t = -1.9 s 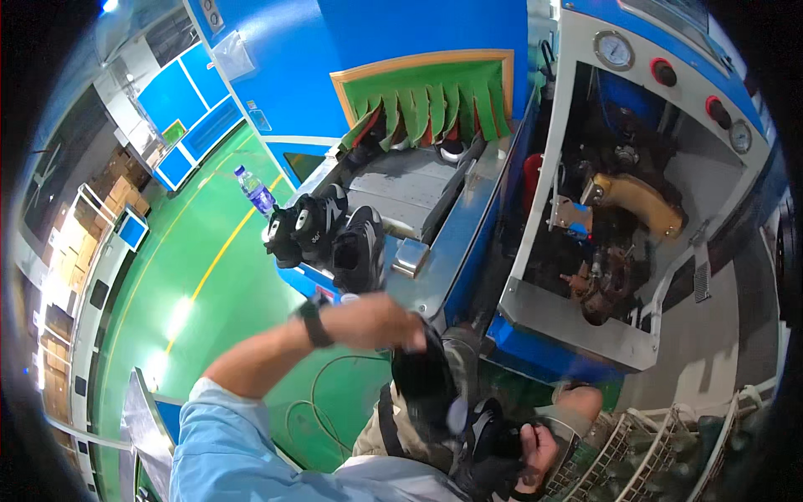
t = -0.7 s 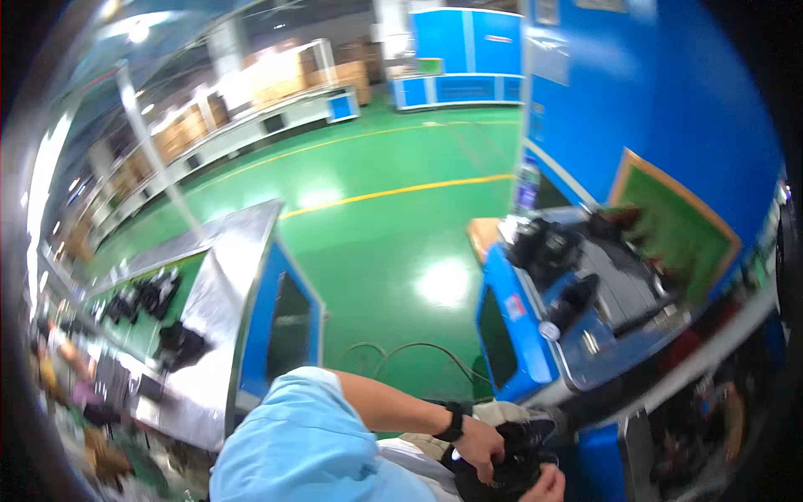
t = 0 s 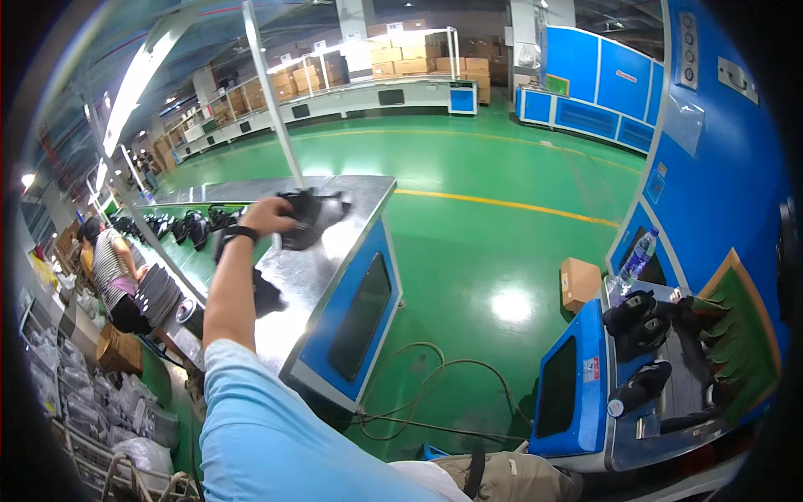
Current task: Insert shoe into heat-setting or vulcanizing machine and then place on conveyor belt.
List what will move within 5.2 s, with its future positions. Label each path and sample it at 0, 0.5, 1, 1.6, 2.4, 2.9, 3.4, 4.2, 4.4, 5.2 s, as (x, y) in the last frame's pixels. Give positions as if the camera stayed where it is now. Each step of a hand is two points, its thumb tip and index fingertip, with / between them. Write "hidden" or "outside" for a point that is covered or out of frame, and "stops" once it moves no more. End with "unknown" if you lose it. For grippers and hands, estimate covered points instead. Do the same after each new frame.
black sneaker with white trim: (641, 387) (641, 387) (641, 387) (641, 387) (641, 387) (629, 398) (631, 370) (261, 229) hidden hidden
black sneaker with white trim: hidden hidden (722, 329) (746, 410) (689, 430) (687, 419) (671, 419) (284, 239) hidden hidden
black sneaker with white trim: (709, 390) (709, 390) (709, 390) (709, 390) (709, 390) (709, 390) (709, 390) (709, 390) (709, 390) (700, 358)
left hand: (288, 225)/(283, 216) (513, 201)/(513, 196) (682, 320)/(684, 321) (682, 394)/(690, 388) (663, 408)/(667, 401) (670, 398)/(667, 389) (611, 414)/(607, 394) (247, 207)/(236, 208) (316, 195)/(311, 191) (696, 379)/(690, 356)

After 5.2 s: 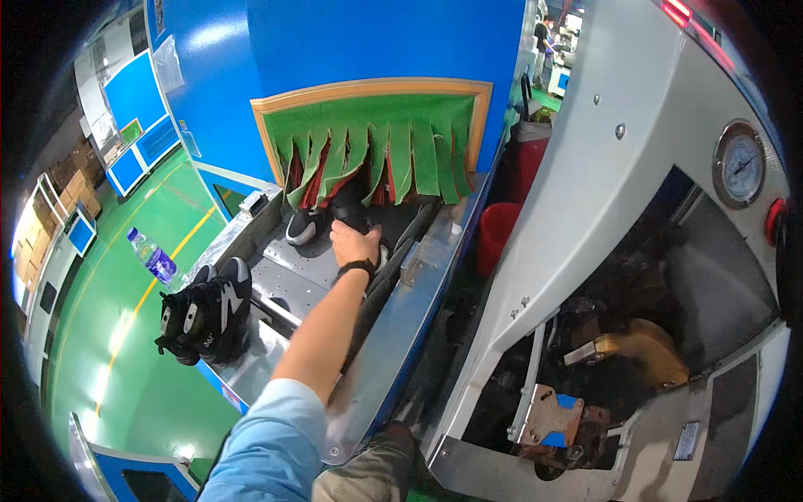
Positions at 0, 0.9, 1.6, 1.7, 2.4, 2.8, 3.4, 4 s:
black sneaker with white trim: (353, 213) outside outside outside outside (670, 479) (654, 415) hidden
green shoe last: hidden outside hidden hidden hidden (648, 434) hidden hidden
left hand: (373, 231)/(338, 227) outside outside outside outside outside (465, 465)/(457, 461) (350, 314)/(350, 305)
right hand: outside outside outside outside outside (678, 473)/(717, 391) (658, 381)/(695, 329) outside/(700, 476)

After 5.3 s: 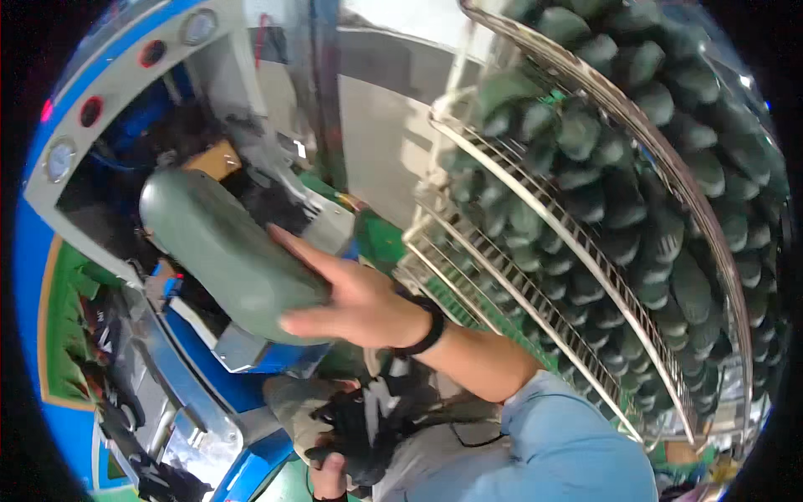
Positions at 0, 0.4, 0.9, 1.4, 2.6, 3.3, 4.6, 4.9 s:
black sneaker with white trim: (370, 427) (366, 403) (422, 393) (195, 461) (179, 461) stops
black sneaker with white trim: (119, 414) (119, 414) (119, 414) (119, 414) (97, 404) (380, 375) (252, 211) (240, 218)
green shoe last: (232, 255) (547, 391) hidden hidden hidden hidden hidden hidden
left hand: (336, 456)/(333, 435) (331, 424)/(332, 408) (438, 417)/(404, 400) (192, 497)/(192, 488) (108, 415)/(106, 412) (391, 416)/(363, 390) (257, 304)/(274, 308) (280, 322)/(294, 322)
right hand: (299, 325)/(280, 238) (552, 412)/(562, 393) (592, 374)/(586, 373) (507, 316)/(504, 315) (374, 334)/(373, 326) (398, 365)/(371, 358) (224, 199)/(206, 148) (213, 208)/(191, 153)

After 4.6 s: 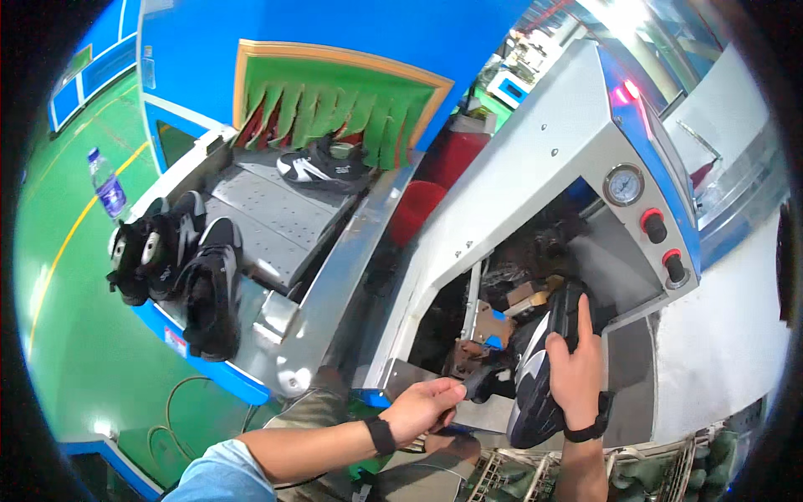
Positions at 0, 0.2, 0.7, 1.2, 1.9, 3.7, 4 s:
black sneaker with white trim: (213, 291) (213, 291) (213, 291) (213, 291) (213, 291) (184, 302) hidden
black sneaker with white trim: (546, 364) (540, 356) (531, 375) (582, 386) (372, 496) (222, 333) hidden
green shoe last: hidden hidden hidden (582, 374) (564, 388) hidden hidden
left hand: (462, 390)/(463, 404) (452, 414)/(454, 424) (602, 346)/(595, 305) (592, 430)/(590, 406) (369, 477)/(370, 460) (199, 369)/(181, 353) unknown
right hand: (555, 340)/(583, 298) (549, 335)/(587, 296) (543, 357)/(593, 341) (509, 424)/(535, 412) (541, 415)/(551, 375) (476, 466)/(470, 458) (482, 447)/(482, 442)

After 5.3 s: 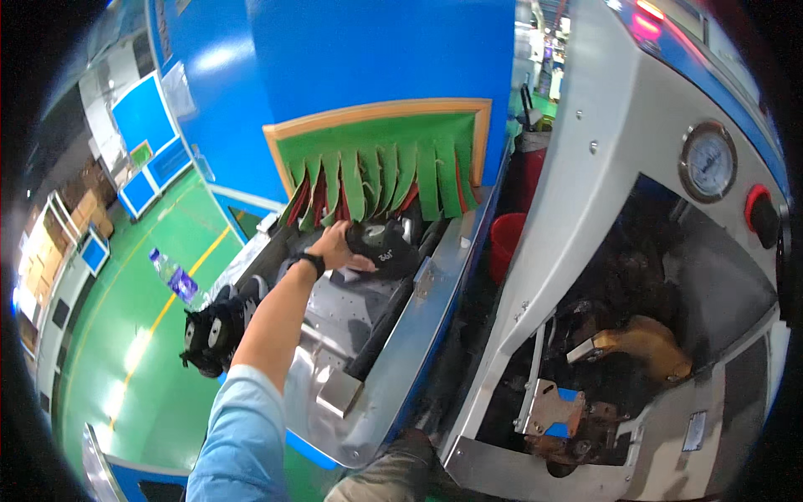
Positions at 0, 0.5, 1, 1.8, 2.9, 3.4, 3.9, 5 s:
black sneaker with white trim: (374, 250) (376, 367) outside (660, 472) (674, 432) outside outside outside
green shoe last: hidden (353, 337) outside (632, 428) hidden (631, 464) outside hidden
left hand: (370, 265)/(357, 225) (361, 412)/(347, 363) outside outside outside outside outside outside/(364, 501)
right hand: outside outside outside (668, 490)/(715, 400) (655, 457)/(729, 398) outside outside unknown

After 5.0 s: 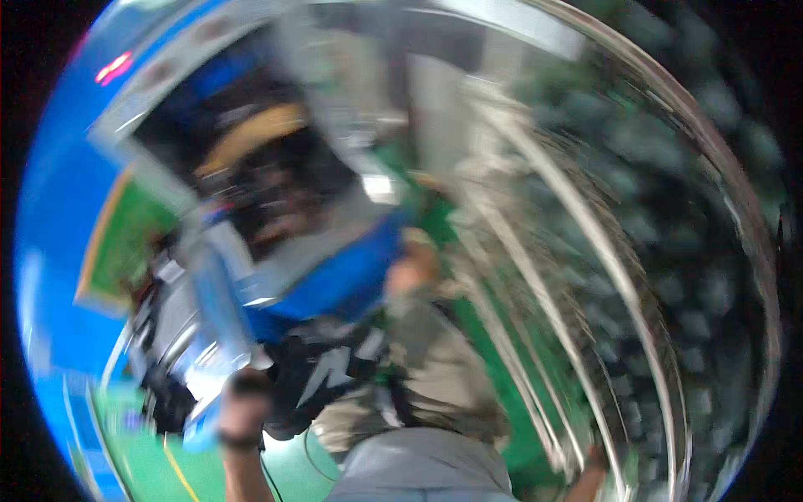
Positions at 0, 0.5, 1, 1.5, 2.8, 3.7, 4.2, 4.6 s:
black sneaker with white trim: (320, 374) (190, 379) stops
black sneaker with white trim: (144, 322) (144, 322) (148, 306) (125, 320) (292, 173) (286, 146) (346, 291) (352, 369)
green shoe last: hidden hidden hidden hidden (237, 189) (248, 187) (254, 186) (245, 188)
left hand: (259, 404)/(254, 376) (201, 402)/(196, 408) (158, 309)/(139, 309) (134, 315)/(129, 309) (300, 293)/(300, 306) (312, 260)/(330, 268) (266, 301)/(327, 277) (333, 368)/(337, 351)
right hand: (604, 413)/(600, 408) (500, 294)/(500, 292) (448, 278)/(457, 275) (468, 272)/(477, 271) (260, 180)/(262, 108) (241, 150)/(225, 99) (338, 329)/(354, 276) (251, 211)/(253, 185)

